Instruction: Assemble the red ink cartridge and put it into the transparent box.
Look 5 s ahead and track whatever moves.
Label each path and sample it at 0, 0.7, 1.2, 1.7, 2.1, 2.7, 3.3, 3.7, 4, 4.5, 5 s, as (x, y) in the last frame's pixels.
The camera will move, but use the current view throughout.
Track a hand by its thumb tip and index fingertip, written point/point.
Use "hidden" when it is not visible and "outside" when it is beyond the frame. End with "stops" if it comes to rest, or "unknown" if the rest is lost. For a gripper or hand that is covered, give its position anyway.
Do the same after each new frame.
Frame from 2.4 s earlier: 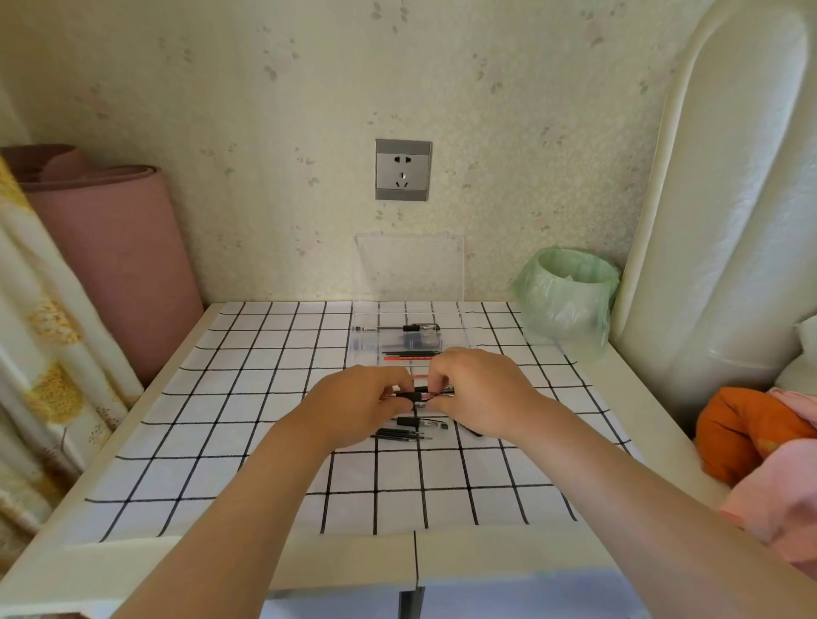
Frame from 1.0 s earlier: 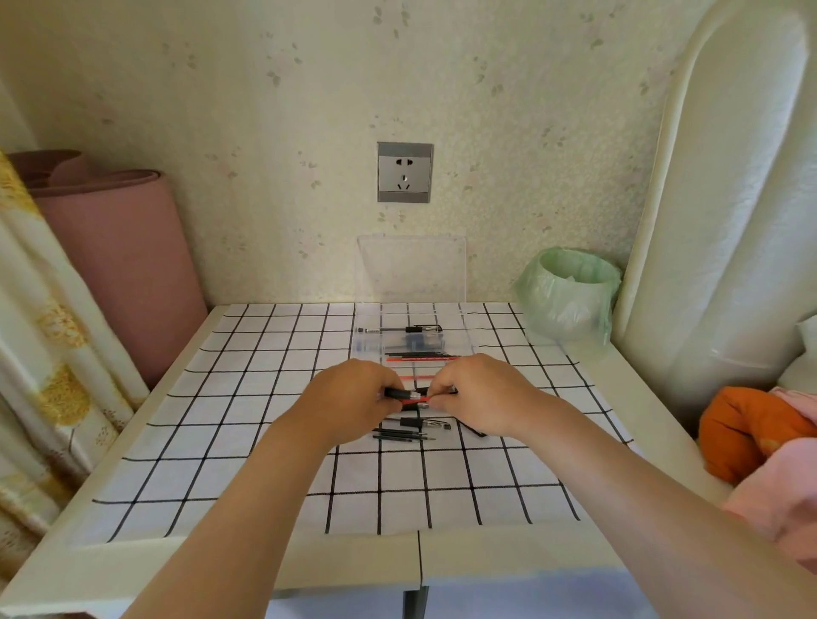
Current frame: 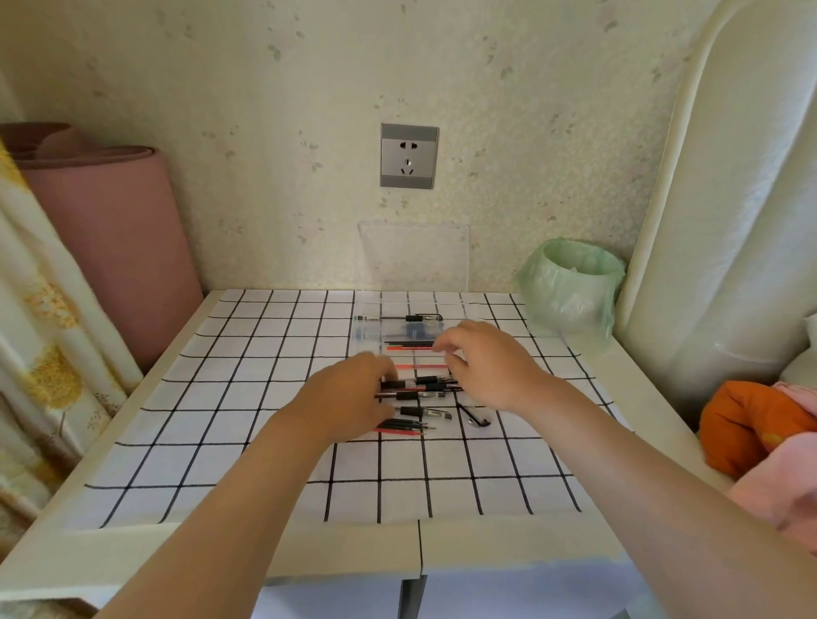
clear gel pen with black grip: (382, 384) (370, 369) (370, 368) (359, 373) (371, 376) (374, 380) (370, 379) (376, 381) (384, 386) (391, 393) (399, 396)
red ink refill: (421, 366) (421, 366) (408, 350) (422, 355) (424, 374) (418, 373) (414, 374) (412, 377) (405, 383) hidden hidden
left hand: (395, 403)/(399, 373) (375, 377)/(382, 339) (381, 376)/(382, 338) (376, 367)/(382, 367) (388, 377)/(405, 369) (382, 376)/(398, 372) (378, 375)/(396, 370) (389, 381)/(408, 376) (402, 387)/(417, 371) (409, 394)/(434, 388) (417, 401)/(436, 396)
right hand: (448, 353)/(434, 345) (417, 359)/(424, 367) (410, 351)/(410, 356) (423, 359)/(411, 352) (432, 371)/(418, 367) (470, 351)/(451, 337) (444, 366)/(430, 355) (424, 378)/(419, 367) (429, 383)/(422, 382) (473, 421)/(463, 412) (466, 416)/(459, 412)

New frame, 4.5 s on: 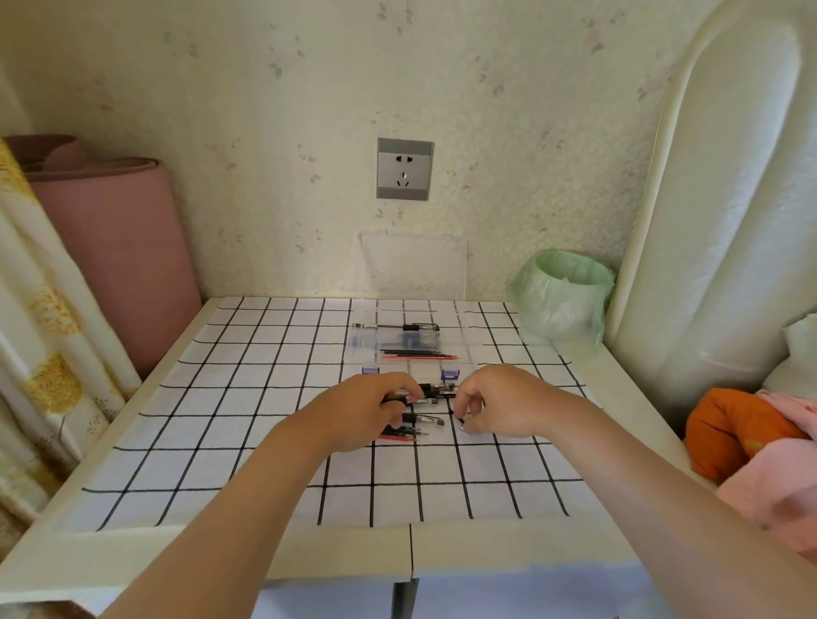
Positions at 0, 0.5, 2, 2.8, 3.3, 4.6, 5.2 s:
clear gel pen with black grip: (384, 400) (392, 402) (389, 397) (390, 396) (391, 392) (390, 390) (397, 389)
left hand: (402, 400)/(426, 394) (409, 407)/(428, 402) (409, 401)/(413, 410) (406, 397)/(412, 403) (410, 397)/(417, 396) stops
right hand: (464, 427)/(454, 419) (457, 422)/(451, 418) (416, 397)/(413, 403) (416, 399)/(419, 401) (416, 395)/(417, 403) (448, 397)/(443, 392) (426, 392)/(425, 393)

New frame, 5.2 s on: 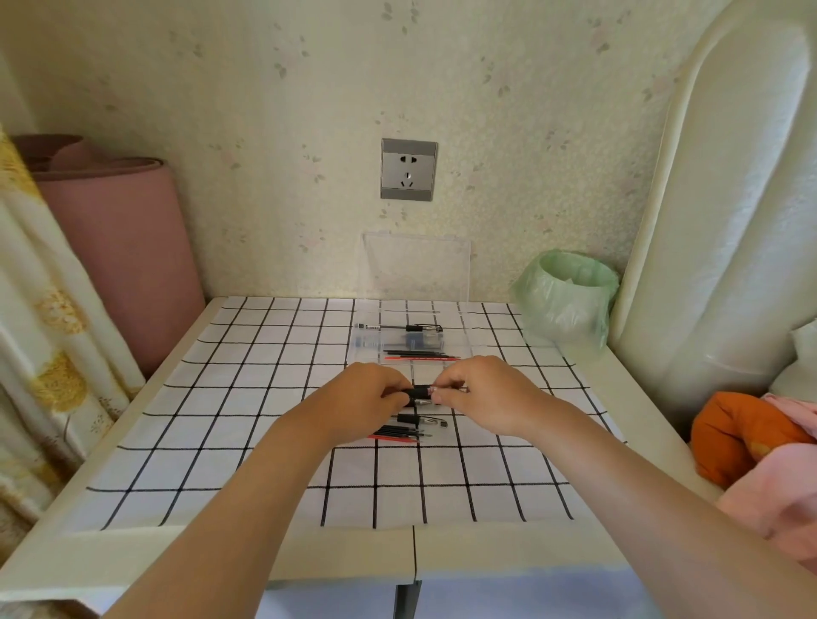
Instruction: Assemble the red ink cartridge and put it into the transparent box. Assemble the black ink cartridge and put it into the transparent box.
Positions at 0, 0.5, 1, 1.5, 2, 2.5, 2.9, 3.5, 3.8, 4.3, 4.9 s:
clear gel pen with black grip: (401, 391) (397, 387) (404, 323) (393, 330) (390, 345) stops
clear gel pen with black grip: (406, 419) (406, 419) (406, 419) (406, 419) (406, 419) (403, 417) (407, 409) (394, 415) (390, 412) (381, 414) (394, 404)
left hand: (407, 391)/(418, 397) (398, 386)/(412, 387) (364, 359)/(366, 327) (351, 355)/(348, 355) (348, 363)/(344, 331) (381, 408)/(389, 388) (403, 406)/(407, 405) (391, 413)/(396, 424) (385, 411)/(388, 421) (385, 417)/(390, 412) (396, 404)/(402, 399)
right hand: (430, 393)/(428, 394) (424, 386)/(425, 406) (440, 318)/(432, 314) (432, 326)/(421, 312) (419, 344)/(404, 340) (423, 422)/(415, 411) (430, 409)/(421, 408) (407, 413)/(416, 429) (404, 411)/(405, 415) (449, 431)/(433, 412) (422, 400)/(415, 404)

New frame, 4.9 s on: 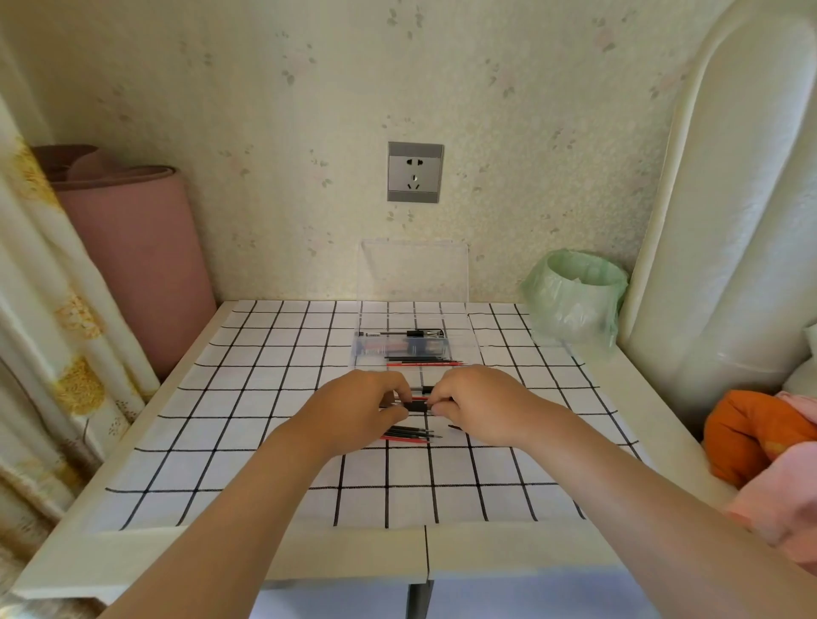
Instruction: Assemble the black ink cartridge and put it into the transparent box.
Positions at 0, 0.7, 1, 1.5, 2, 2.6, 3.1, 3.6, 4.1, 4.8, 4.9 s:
clear gel pen with black grip: (403, 405) (394, 400) (388, 402) (390, 401) (378, 398) (356, 381) (369, 406) (381, 418) (362, 381) stops
left hand: (406, 405)/(412, 400) (394, 390)/(396, 408) (402, 410)/(400, 410) (406, 402)/(397, 405) (391, 403)/(391, 404) (375, 387)/(379, 377) (375, 410)/(382, 403) (399, 429)/(396, 418) (370, 379)/(376, 340) (370, 378)/(373, 347) (369, 376)/(372, 346)
right hand: (432, 400)/(425, 405) (415, 400)/(416, 401) (409, 425)/(412, 398) (417, 402)/(419, 392) (420, 398)/(420, 399) (426, 393)/(424, 398) (440, 421)/(442, 411) (434, 408)/(434, 401) (426, 366)/(420, 376) (420, 354)/(410, 356) (419, 353)/(411, 360)

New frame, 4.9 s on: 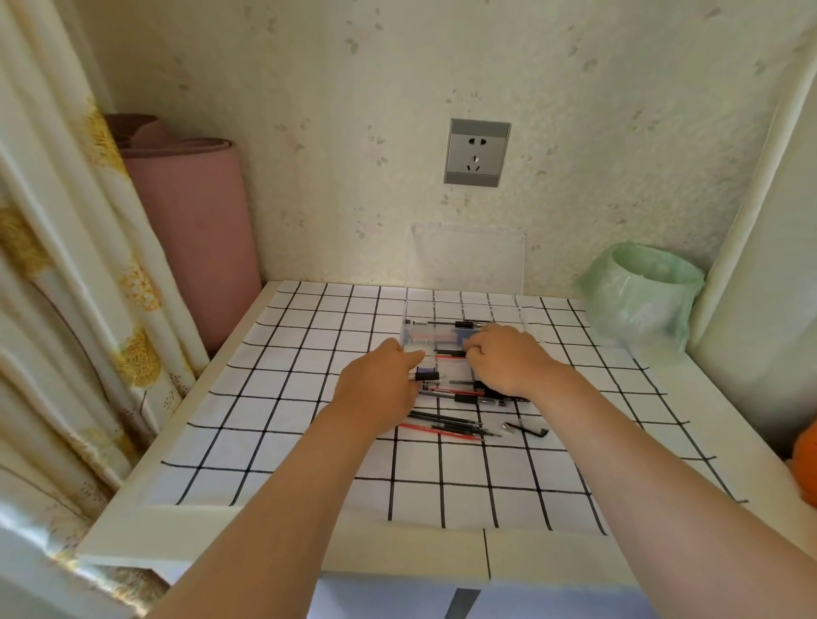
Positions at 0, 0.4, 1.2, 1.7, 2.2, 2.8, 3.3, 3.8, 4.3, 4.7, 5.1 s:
clear gel pen with black grip: (415, 375) (415, 379) (417, 377) (420, 373) (418, 370) (433, 373) (441, 383) (434, 389) (439, 394) stops
small metal pen tip: (508, 426) (508, 426) (508, 426) (508, 426) (508, 426) (508, 426) (508, 426) (508, 426) (503, 430) (491, 416) (492, 406)
black ink refill: (463, 351) hidden hidden (469, 355) (497, 366) (489, 372) (472, 382) hidden hidden hidden hidden
bunch of red and black refills: (461, 356) (474, 374) stops
left hand: (422, 367)/(424, 334) (423, 372)/(425, 344) (424, 371)/(424, 346) (437, 374)/(428, 343) (433, 370)/(430, 380) (444, 371)/(459, 381) (457, 388)/(480, 382) (449, 392)/(470, 370) (455, 396)/(479, 388) (454, 398)/(471, 397) (455, 399)/(468, 397)
right hand: (473, 345)/(461, 352) (474, 346)/(485, 371) (465, 347)/(469, 367) (471, 357)/(463, 354) (505, 370)/(491, 362) (520, 373)/(504, 369) (495, 391)/(476, 370) (515, 390)/(486, 385) (507, 434)/(494, 422) (496, 420)/(489, 415) (500, 408)/(489, 404)

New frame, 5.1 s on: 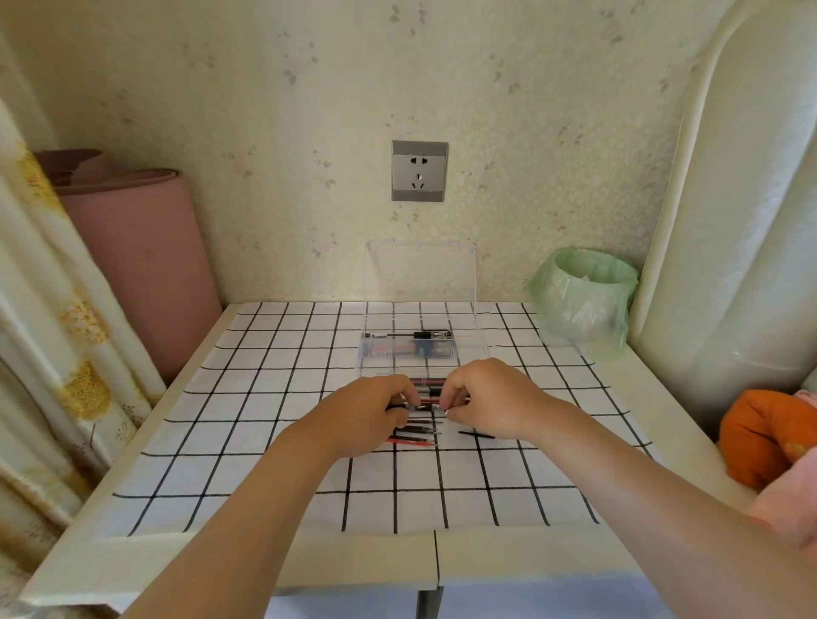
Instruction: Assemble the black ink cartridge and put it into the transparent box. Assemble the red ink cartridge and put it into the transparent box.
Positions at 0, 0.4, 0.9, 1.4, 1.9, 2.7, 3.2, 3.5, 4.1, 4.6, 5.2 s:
clear gel pen with black grip: (391, 406) (393, 404) (395, 399) (396, 398) (398, 401) (395, 399) (396, 403) (399, 403) (404, 400) (400, 395) (425, 333)
clear pen cap with black clip: (480, 434) (480, 434) (480, 434) (480, 434) hidden hidden (479, 433) (469, 427) (448, 399) hidden hidden
small metal pen tip: (444, 411) (430, 401) (421, 399) hidden hidden hidden hidden hidden hidden hidden hidden
left hand: (406, 408)/(419, 404) (410, 406)/(422, 402) (416, 401)/(422, 397) (420, 407)/(420, 405) (420, 410)/(416, 410) (417, 406)/(417, 407) (410, 404)/(415, 405) (419, 407)/(422, 408) (424, 404)/(425, 409) (405, 397)/(415, 393) (382, 355)/(380, 319)
right hand: (450, 413)/(440, 410) (433, 406)/(429, 400) (424, 403)/(419, 391) (416, 399)/(420, 405) (421, 409)/(422, 402) (423, 401)/(422, 407) (466, 431)/(470, 425) (464, 425)/(461, 417) (435, 407)/(426, 399) (419, 396)/(421, 413) (449, 332)/(438, 326)

